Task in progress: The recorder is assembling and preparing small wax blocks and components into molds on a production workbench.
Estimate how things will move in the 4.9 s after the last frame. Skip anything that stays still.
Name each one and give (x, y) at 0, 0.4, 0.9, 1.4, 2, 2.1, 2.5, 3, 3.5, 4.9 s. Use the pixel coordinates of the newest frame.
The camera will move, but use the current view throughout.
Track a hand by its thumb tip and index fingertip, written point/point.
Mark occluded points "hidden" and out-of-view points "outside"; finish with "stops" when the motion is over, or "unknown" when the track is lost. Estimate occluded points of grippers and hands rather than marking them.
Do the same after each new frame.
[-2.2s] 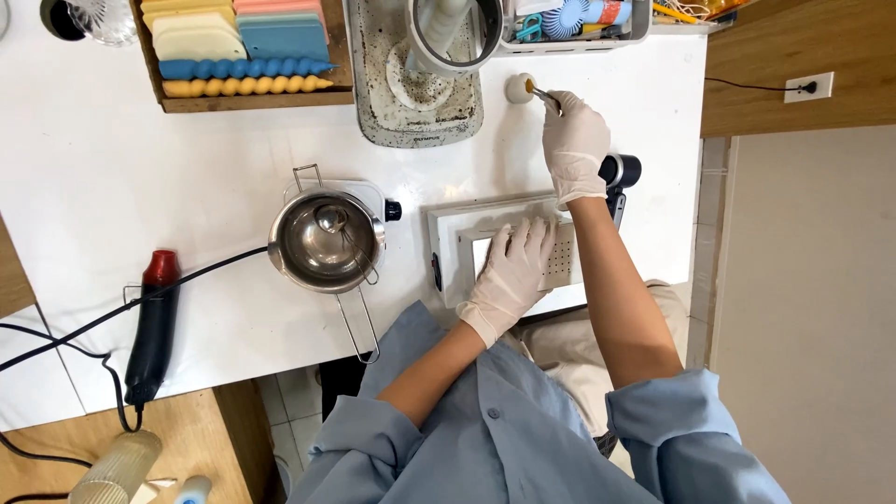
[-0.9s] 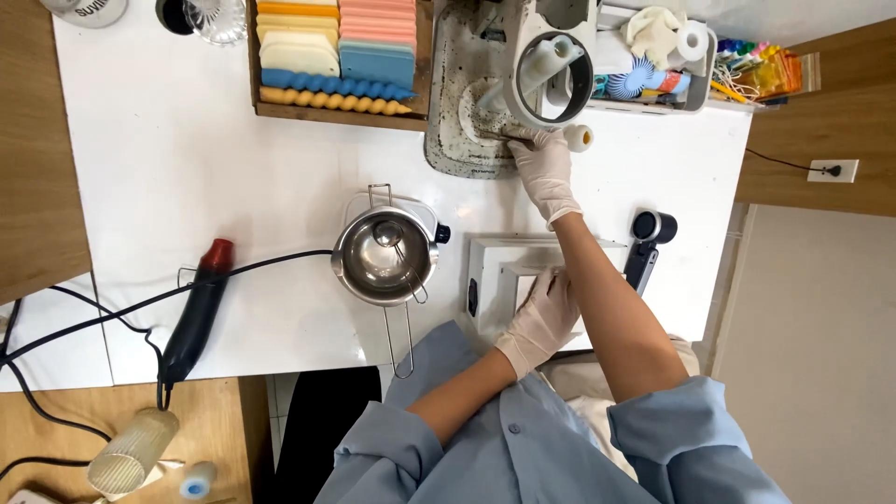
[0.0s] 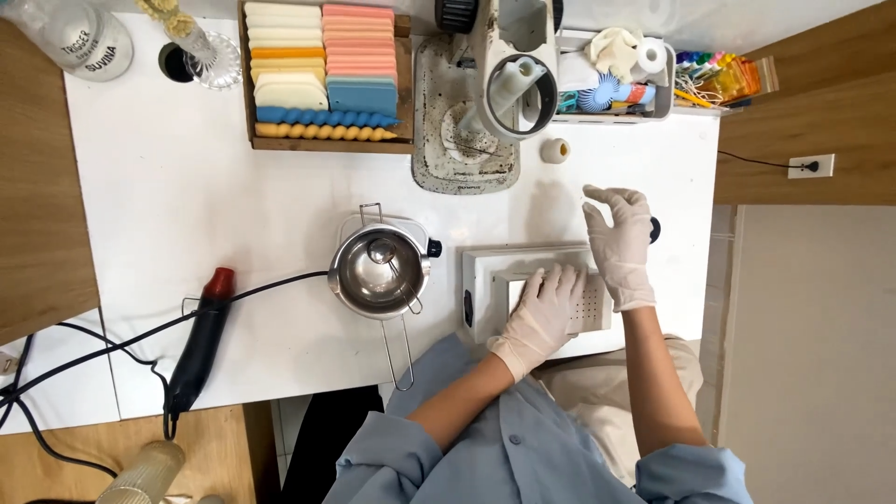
left hand: (574, 323)/(577, 267) (572, 329)/(577, 261) (581, 322)/(586, 258) (588, 316)/(594, 248) (581, 312)/(591, 246) (581, 312)/(591, 246) (579, 311)/(590, 247) (578, 312)/(591, 246) (577, 311)/(585, 248) (717, 385)/(698, 361)
right hand: (582, 211)/(586, 192) (595, 260)/(592, 245) (599, 261)/(590, 261) (609, 252)/(596, 257) (606, 249)/(594, 251) (606, 249)/(593, 251) (603, 250)/(591, 250) (602, 248)/(590, 248) (595, 250)/(583, 251) (592, 261)/(580, 259)

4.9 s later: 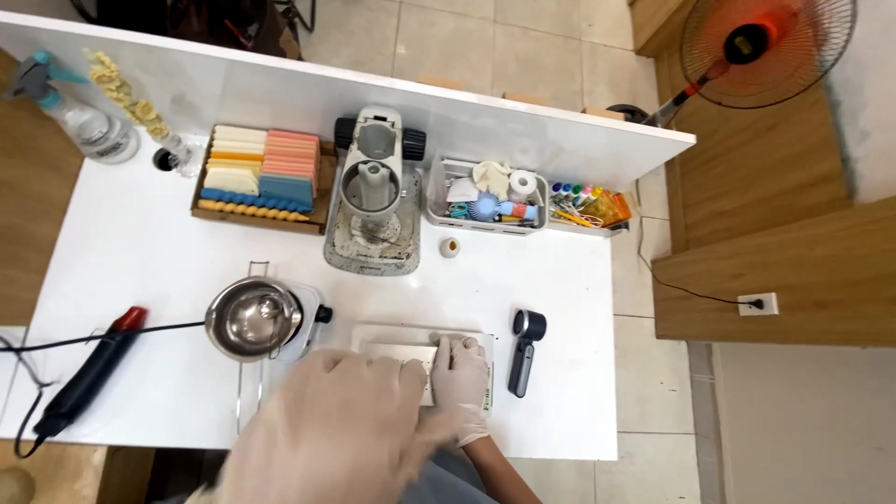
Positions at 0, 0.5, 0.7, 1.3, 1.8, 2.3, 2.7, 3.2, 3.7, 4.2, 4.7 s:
left hand: (425, 415)/(410, 389) (315, 419)/(334, 360) (248, 266)/(238, 225) (282, 209)/(261, 161) (287, 216)/(268, 162) (287, 219)/(268, 163) (289, 217)/(269, 159) (290, 202)/(275, 143) (290, 186)/(289, 151) stops
right hand: (442, 341)/(437, 341) (419, 337)/(421, 332) (396, 345)/(394, 337) (281, 235)/(293, 217) (305, 197)/(323, 182) (298, 193)/(315, 176) (300, 193)/(316, 175) (302, 182)/(315, 160) (293, 179)/(306, 156) (297, 177)/(306, 157) (305, 167)/(315, 155)

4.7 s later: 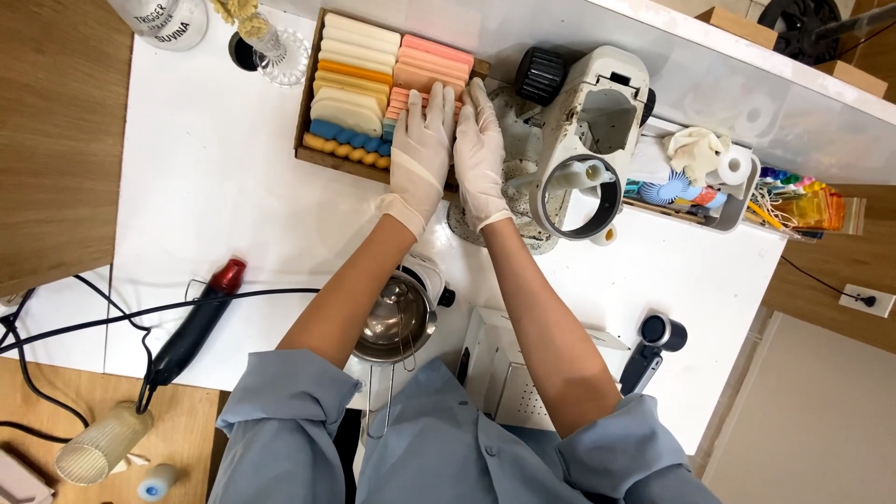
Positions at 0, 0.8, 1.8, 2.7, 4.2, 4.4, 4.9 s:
peach wax tablet: (427, 83) (421, 79) (455, 220) (552, 311) (443, 395) (384, 366) (347, 329)
left hand: (440, 128)/(446, 85) (437, 129)/(438, 90) (432, 126)/(442, 104) (476, 161)/(472, 134) (482, 409)/(491, 382) (411, 379)/(414, 356) (378, 331)/(383, 322)
right hand: (468, 106)/(475, 79) (450, 84)/(458, 76) (485, 247)/(502, 238) (608, 313)/(600, 299) (463, 389)/(461, 407) (406, 367)/(410, 389) (382, 333)/(384, 355)

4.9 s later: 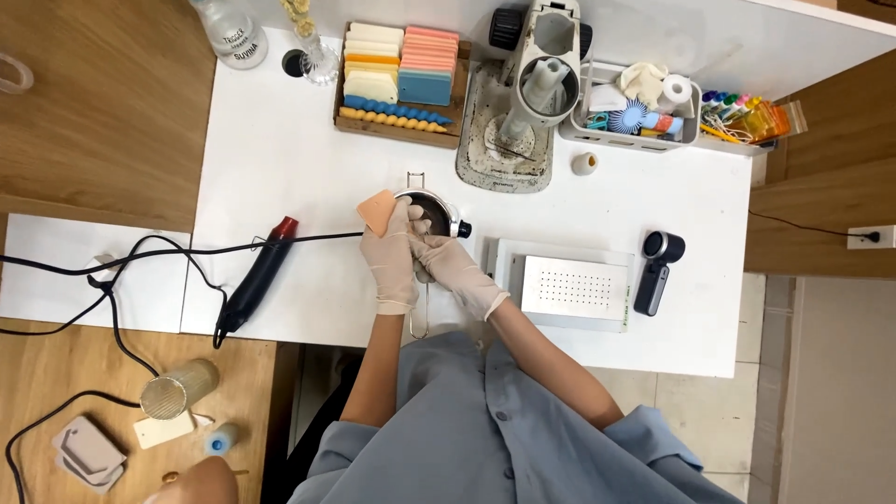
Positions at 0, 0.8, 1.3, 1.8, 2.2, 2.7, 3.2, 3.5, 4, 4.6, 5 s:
peach wax tablet: (379, 213) (370, 202) (362, 216) (400, 218) (425, 223) (439, 229) (395, 232) (384, 232) (373, 231) (396, 237) (405, 245)
left hand: (402, 204)/(407, 203) (389, 190)/(398, 184) (347, 197)/(371, 182) (371, 212)/(393, 182) (437, 218)/(426, 188) (413, 224)/(439, 208) (411, 230)/(412, 220) (404, 230)/(402, 219) (380, 223)/(382, 217) (395, 224)/(403, 222) (415, 232)/(421, 226)
right hand: (409, 236)/(412, 262) (407, 230)/(408, 259) (412, 243)/(424, 257) (450, 223)/(440, 240) (457, 224)/(451, 240) (465, 214)/(463, 231) (418, 221)/(416, 226) (411, 220)/(411, 231) (434, 211)/(422, 222) (441, 209)/(429, 219) (429, 226)/(441, 239)

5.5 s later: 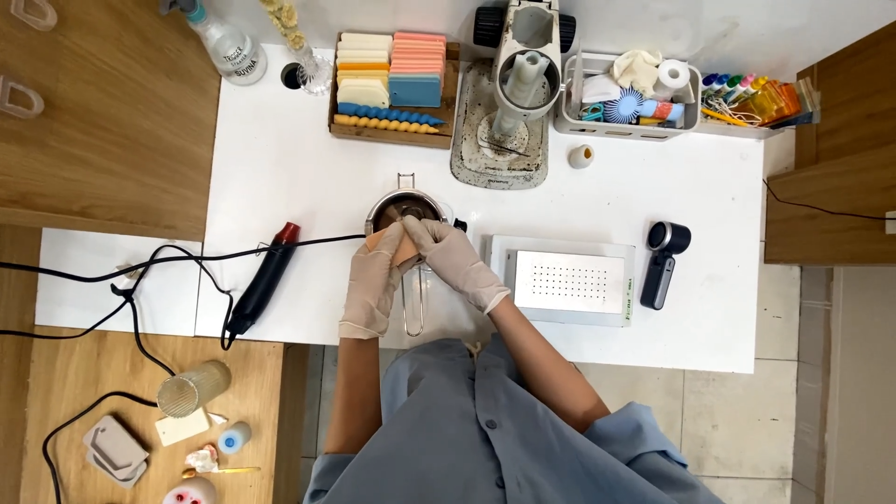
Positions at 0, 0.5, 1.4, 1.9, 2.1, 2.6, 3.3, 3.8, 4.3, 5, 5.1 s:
peach wax tablet: (395, 244) (388, 243) (375, 235) (375, 236) (374, 238) (396, 239) (397, 252) (395, 248) (423, 180) (418, 105) (416, 105)
left hand: (393, 226)/(404, 226) (393, 230)/(399, 228) (380, 220)/(385, 220) (349, 212)/(376, 217) (357, 216)/(377, 217) (394, 222)/(402, 222) (398, 231)/(403, 229) (393, 228)/(403, 220) (346, 206)/(373, 197) (313, 208)/(338, 201) (316, 208)/(340, 202)
right hand: (410, 222)/(412, 245) (404, 225)/(408, 253) (402, 215)/(404, 243) (410, 224)/(421, 241) (421, 215)/(427, 231) (416, 218)/(424, 227) (409, 232)/(410, 238) (405, 234)/(410, 243) (427, 176)/(431, 175) (418, 97)/(425, 91) (418, 97)/(426, 89)

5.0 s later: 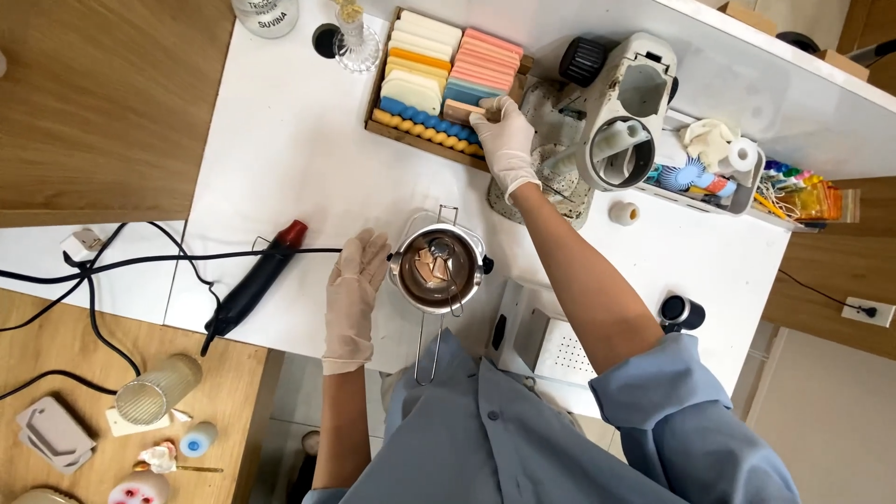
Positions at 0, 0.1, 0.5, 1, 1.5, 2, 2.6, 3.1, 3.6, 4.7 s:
left hand: (349, 244)/(372, 231) (352, 245)/(374, 232) (353, 260)/(372, 244) (357, 259)/(360, 241) (429, 120)/(415, 101) (432, 128)/(418, 94) (417, 140)/(398, 101) (382, 291)/(359, 266) (403, 353)/(372, 329) unknown
right hand: (474, 114)/(483, 108) (475, 116)/(485, 107) (485, 127)/(491, 118) (453, 152)/(459, 122) (435, 138)/(439, 110) (428, 138)/(433, 100) (519, 167)/(521, 144) (575, 287)/(564, 271) (555, 325)/(545, 308) (455, 314)/(477, 283)

